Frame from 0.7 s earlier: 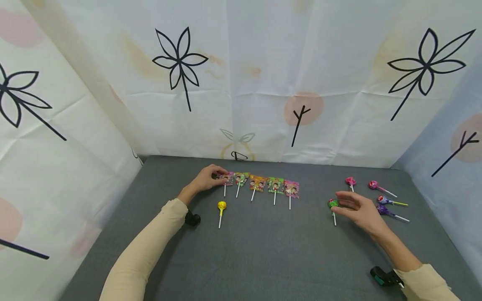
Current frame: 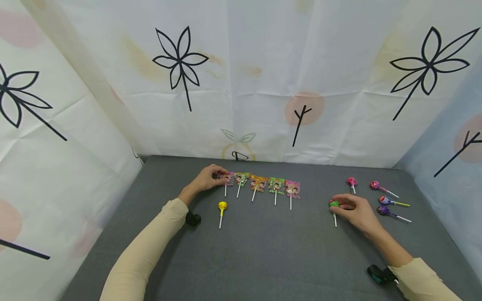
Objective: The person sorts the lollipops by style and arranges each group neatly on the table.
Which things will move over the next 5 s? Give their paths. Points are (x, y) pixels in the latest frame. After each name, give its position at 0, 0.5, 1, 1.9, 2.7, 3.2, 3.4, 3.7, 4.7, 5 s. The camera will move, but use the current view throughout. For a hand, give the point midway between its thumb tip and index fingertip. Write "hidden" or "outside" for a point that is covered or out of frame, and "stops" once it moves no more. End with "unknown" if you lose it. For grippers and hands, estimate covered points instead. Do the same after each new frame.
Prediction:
green round lollipop: (334, 208) (335, 209) (333, 208) (318, 203) (293, 205) (273, 207) (263, 209) (255, 212) (243, 213) (241, 213)
right hand: (332, 205) (333, 206) (332, 203) (317, 198) (292, 199) (272, 203) (262, 204) (255, 207) (242, 209) (240, 208)

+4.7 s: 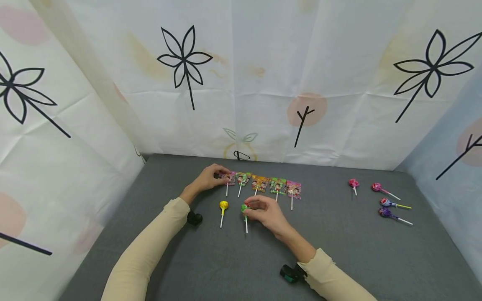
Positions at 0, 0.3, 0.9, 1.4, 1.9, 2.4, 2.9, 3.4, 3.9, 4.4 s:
green round lollipop: (245, 212) (242, 213) (238, 211) (235, 210) stops
right hand: (244, 208) (242, 208) (236, 207) stops

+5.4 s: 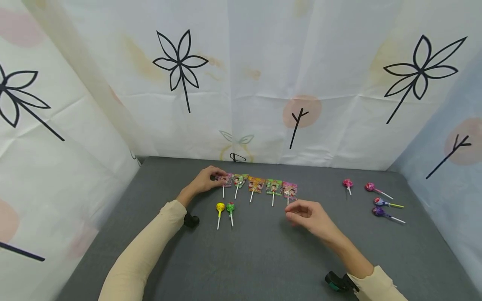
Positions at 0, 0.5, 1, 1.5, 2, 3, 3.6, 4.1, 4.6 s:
purple round lollipop: (382, 214) (382, 214) (382, 214) (382, 214) (382, 214) (382, 214) (381, 212) (383, 210) (370, 211)
right hand: (286, 215) (316, 213) (352, 214) (381, 212) (392, 211) (381, 212) (378, 213) (380, 211) (366, 209)

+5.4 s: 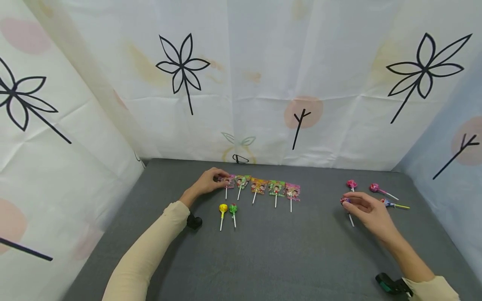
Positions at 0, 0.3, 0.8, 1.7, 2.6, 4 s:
purple round lollipop: (346, 206) (337, 206) (323, 205) (306, 205) (283, 210) (253, 215)
right hand: (345, 203) (335, 201) (323, 200) (304, 201) (284, 207) (251, 210)

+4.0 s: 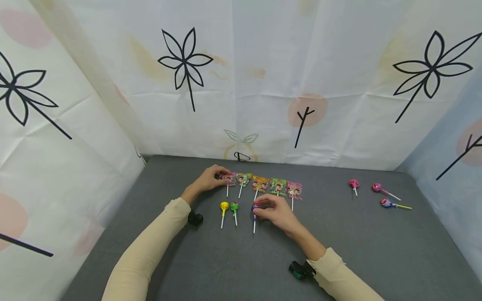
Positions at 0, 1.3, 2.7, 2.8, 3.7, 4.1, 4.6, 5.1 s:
purple round lollipop: (255, 213) (242, 214) stops
pink round lollipop: (354, 186) (354, 186) (354, 186) (354, 185) (354, 184) (353, 186) (344, 186) (325, 191)
right hand: (253, 208) (243, 210) (331, 191) (341, 188) (355, 179) (353, 181) (343, 182) (323, 185)

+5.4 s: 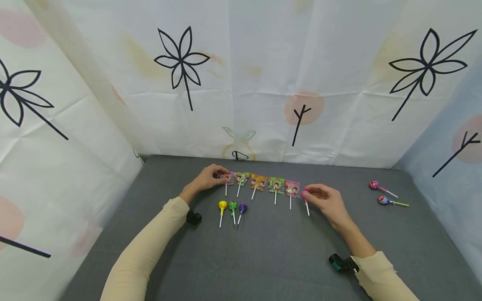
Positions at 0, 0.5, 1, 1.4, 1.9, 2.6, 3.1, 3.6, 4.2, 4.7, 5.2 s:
pink round lollipop: (306, 198) (280, 207) (258, 214) stops
blue lollipop with yellow stick: (386, 201) (386, 201) (386, 201) (386, 201) (386, 201) (386, 201) (386, 201) (386, 201) (386, 201) (386, 200) (376, 198)
right hand: (305, 193) (277, 203) (255, 210) (251, 210) (252, 210) (295, 204) (343, 201) (384, 200) (387, 200) (381, 200) (371, 194)

